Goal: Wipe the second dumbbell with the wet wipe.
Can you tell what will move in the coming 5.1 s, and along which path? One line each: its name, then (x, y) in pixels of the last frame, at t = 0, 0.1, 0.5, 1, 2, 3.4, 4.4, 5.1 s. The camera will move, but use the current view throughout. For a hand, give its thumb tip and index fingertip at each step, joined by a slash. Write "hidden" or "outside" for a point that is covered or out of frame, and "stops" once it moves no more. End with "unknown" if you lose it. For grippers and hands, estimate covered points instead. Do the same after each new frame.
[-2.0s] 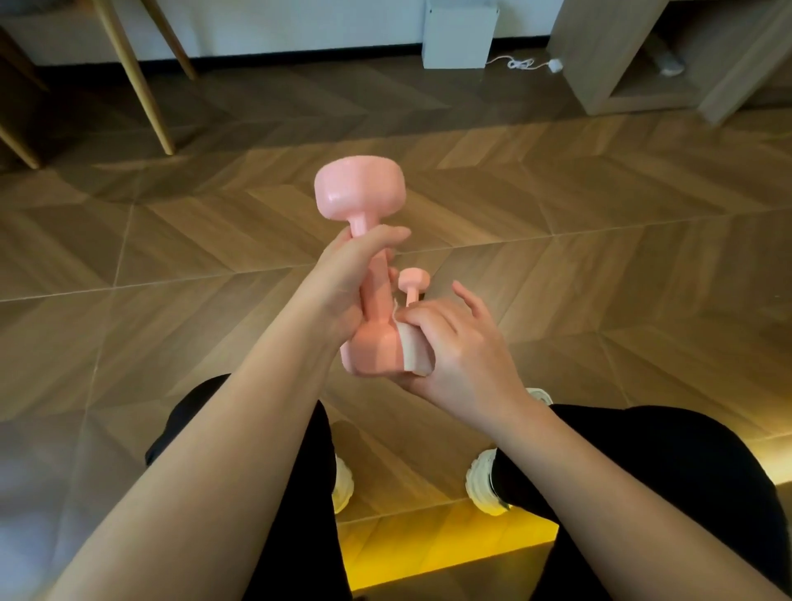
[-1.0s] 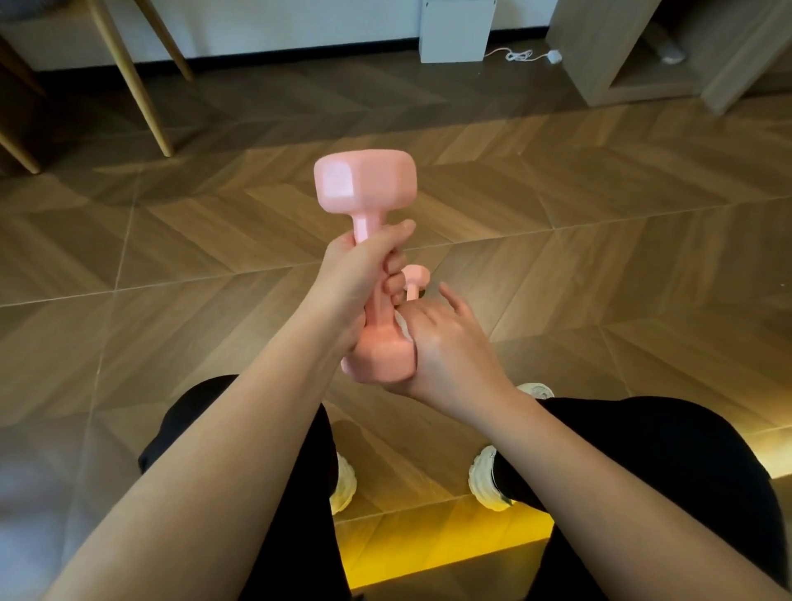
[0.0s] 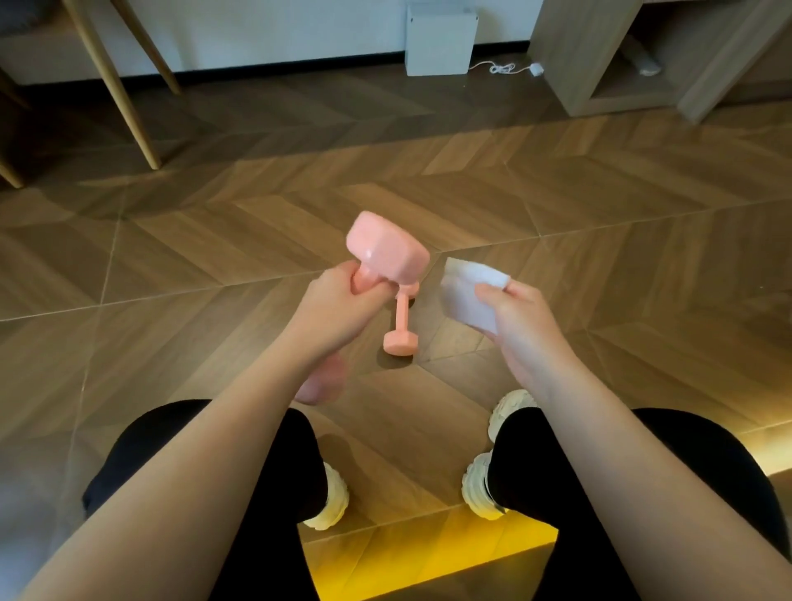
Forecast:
pink dumbbell: (350, 312) (361, 330) (368, 343) (362, 337) (366, 336) (380, 338) (351, 358) (374, 239)
white wet wipe: (471, 294) (474, 282) (441, 271) (446, 270) (449, 277) (461, 293) (438, 329) (458, 307)
left hand: (395, 283)/(380, 291) (409, 306)/(397, 297) (433, 310)/(418, 318) (427, 318)/(411, 309) (437, 327)/(420, 311) (419, 278)/(412, 304) (413, 383)/(397, 370) (362, 228)/(373, 256)
right hand: (470, 288)/(457, 295) (471, 275)/(458, 273) (454, 283)/(421, 256) (453, 291)/(415, 268) (463, 290)/(419, 272) (470, 293)/(447, 326) (410, 384)/(402, 343) (426, 281)/(415, 279)

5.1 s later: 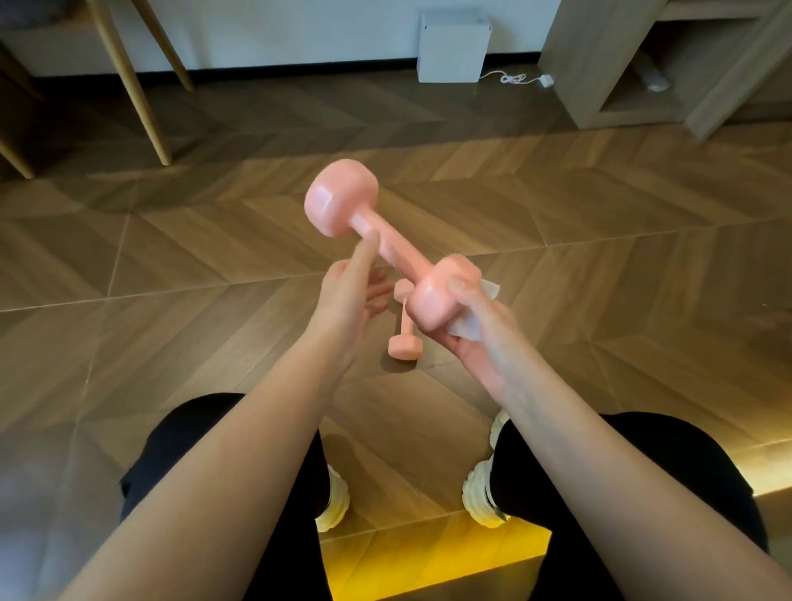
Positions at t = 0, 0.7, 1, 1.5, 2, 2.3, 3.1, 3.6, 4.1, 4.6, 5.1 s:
pink dumbbell: (392, 245) (342, 233) (345, 228) (339, 224) (339, 226) (340, 223) (330, 231) (342, 232) (341, 232) (345, 233) (334, 236)
white wet wipe: (473, 315) (418, 276) (420, 260) (417, 259) (426, 246) (427, 247) (404, 243) (415, 253) (422, 245) stops
left hand: (382, 234)/(389, 262) (359, 200)/(348, 214) (364, 197)/(353, 211) (355, 187)/(342, 206) (347, 184)/(333, 205) (348, 182)/(334, 203) (330, 190)/(322, 208) (347, 192)/(335, 207) (346, 191)/(334, 208) (340, 187)/(344, 210) (334, 192)/(329, 211)
right hand: (443, 288)/(430, 286) (374, 314)/(400, 244) (370, 321)/(386, 247) (379, 306)/(393, 228) (384, 287)/(413, 213) (386, 285)/(413, 216) (385, 294)/(397, 207) (388, 300)/(393, 222) (391, 301)/(402, 211) (393, 291)/(402, 216) (383, 298)/(392, 218)

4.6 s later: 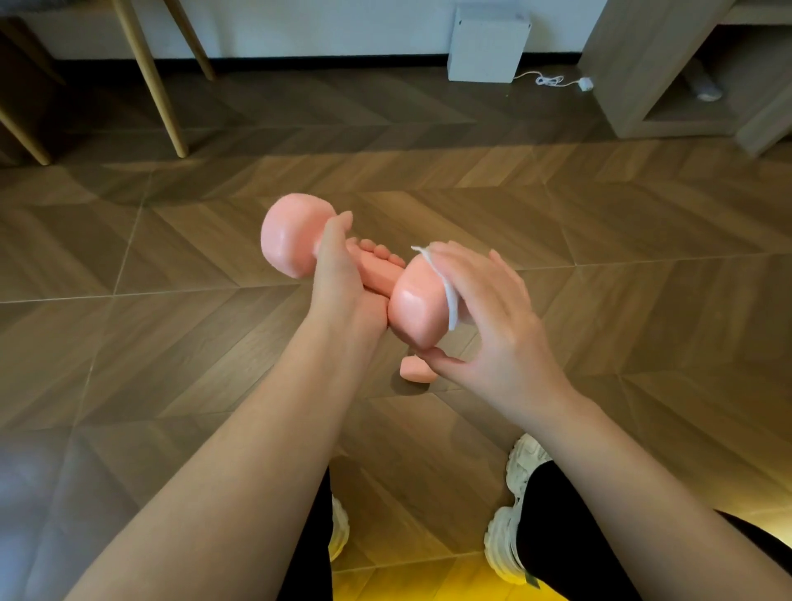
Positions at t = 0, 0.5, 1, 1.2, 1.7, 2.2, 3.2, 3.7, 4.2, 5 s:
white wet wipe: (445, 288) (447, 294) (441, 302) (467, 291) (475, 286) (436, 308) (443, 296) (446, 298) (462, 281) (449, 297)
left hand: (361, 213)/(363, 242) (353, 218)/(345, 241) (355, 223)/(343, 244) (360, 223)/(349, 243) (364, 213)/(354, 235) (359, 212)/(351, 237) (364, 219)/(348, 240) (380, 213)/(378, 239) (364, 209)/(357, 236) (373, 211)/(363, 238)
right hand: (414, 340)/(432, 257) (404, 353)/(421, 260) (408, 348)/(421, 266) (406, 356)/(427, 265) (410, 353)/(439, 262) (404, 352)/(420, 266) (408, 347)/(427, 260) (424, 345)/(431, 255) (406, 350)/(437, 251) (405, 364)/(420, 261)

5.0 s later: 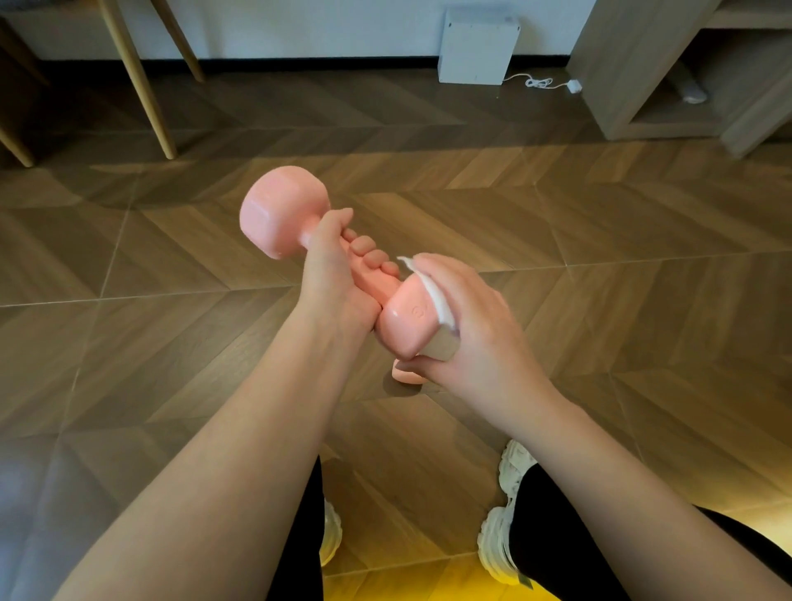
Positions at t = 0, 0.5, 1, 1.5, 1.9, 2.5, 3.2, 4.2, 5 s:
pink dumbbell: (350, 265) (348, 256) (349, 266) (363, 260) (379, 277) (370, 288) (375, 282) (385, 297) (385, 294)
white wet wipe: (437, 297) (453, 285) (422, 310) (434, 331) (429, 352) (424, 354) (419, 342) (421, 356) (427, 352)
left hand: (360, 212)/(349, 239) (354, 207)/(339, 234) (352, 209)/(345, 235) (390, 211)/(372, 235) (420, 239)/(401, 255) (389, 246)/(381, 247) (411, 241)/(395, 256) (421, 262)/(403, 266) (419, 261)/(403, 263)
right hand: (393, 366)/(407, 261) (395, 353)/(423, 250) (402, 330)/(410, 270) (405, 366)/(405, 296) (412, 370)/(406, 325) (406, 369)/(411, 329) (397, 371)/(410, 336) (410, 386)/(412, 339) (389, 376)/(419, 349)

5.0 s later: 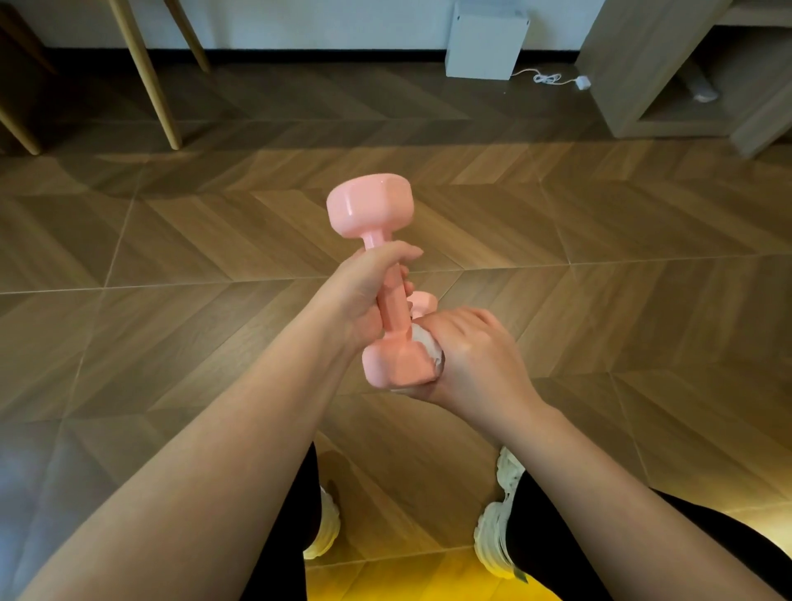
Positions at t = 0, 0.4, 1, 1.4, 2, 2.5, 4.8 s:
pink dumbbell: (387, 288) (386, 287) (383, 282) (386, 288) (391, 298) (401, 305) hidden
left hand: (422, 254)/(406, 256) (417, 248)/(408, 257) (419, 234)/(396, 254) (413, 250)/(404, 260) (422, 256)/(412, 265) (436, 257)/(437, 269) unknown
right hand: (390, 369)/(420, 343) (395, 370)/(424, 341) (386, 380)/(415, 345) (387, 400)/(403, 345) (420, 331)/(405, 339) (442, 351)/(416, 325) unknown

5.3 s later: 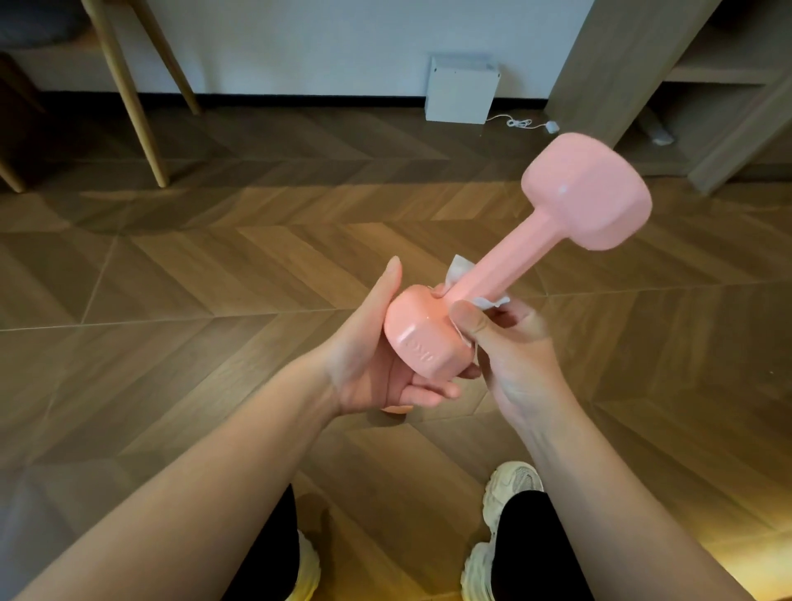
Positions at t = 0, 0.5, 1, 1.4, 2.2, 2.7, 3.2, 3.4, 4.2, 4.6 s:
pink dumbbell: (504, 264) (505, 262) (502, 280) (498, 293) (475, 282) (491, 294) (497, 301) (499, 290) (516, 294) (520, 297)
white wet wipe: (473, 284) (476, 281) (471, 289) (526, 282) (506, 282) (524, 286) (531, 292) (532, 287) (551, 287) (552, 286)
right hand: (440, 303)/(445, 293) (445, 304)/(450, 290) (442, 315)/(446, 298) (547, 259)/(520, 242) (513, 294)/(504, 261) (527, 269)/(512, 254) (535, 271)/(522, 241) (533, 263)/(520, 243) (553, 264)/(534, 251) (556, 263)/(537, 250)

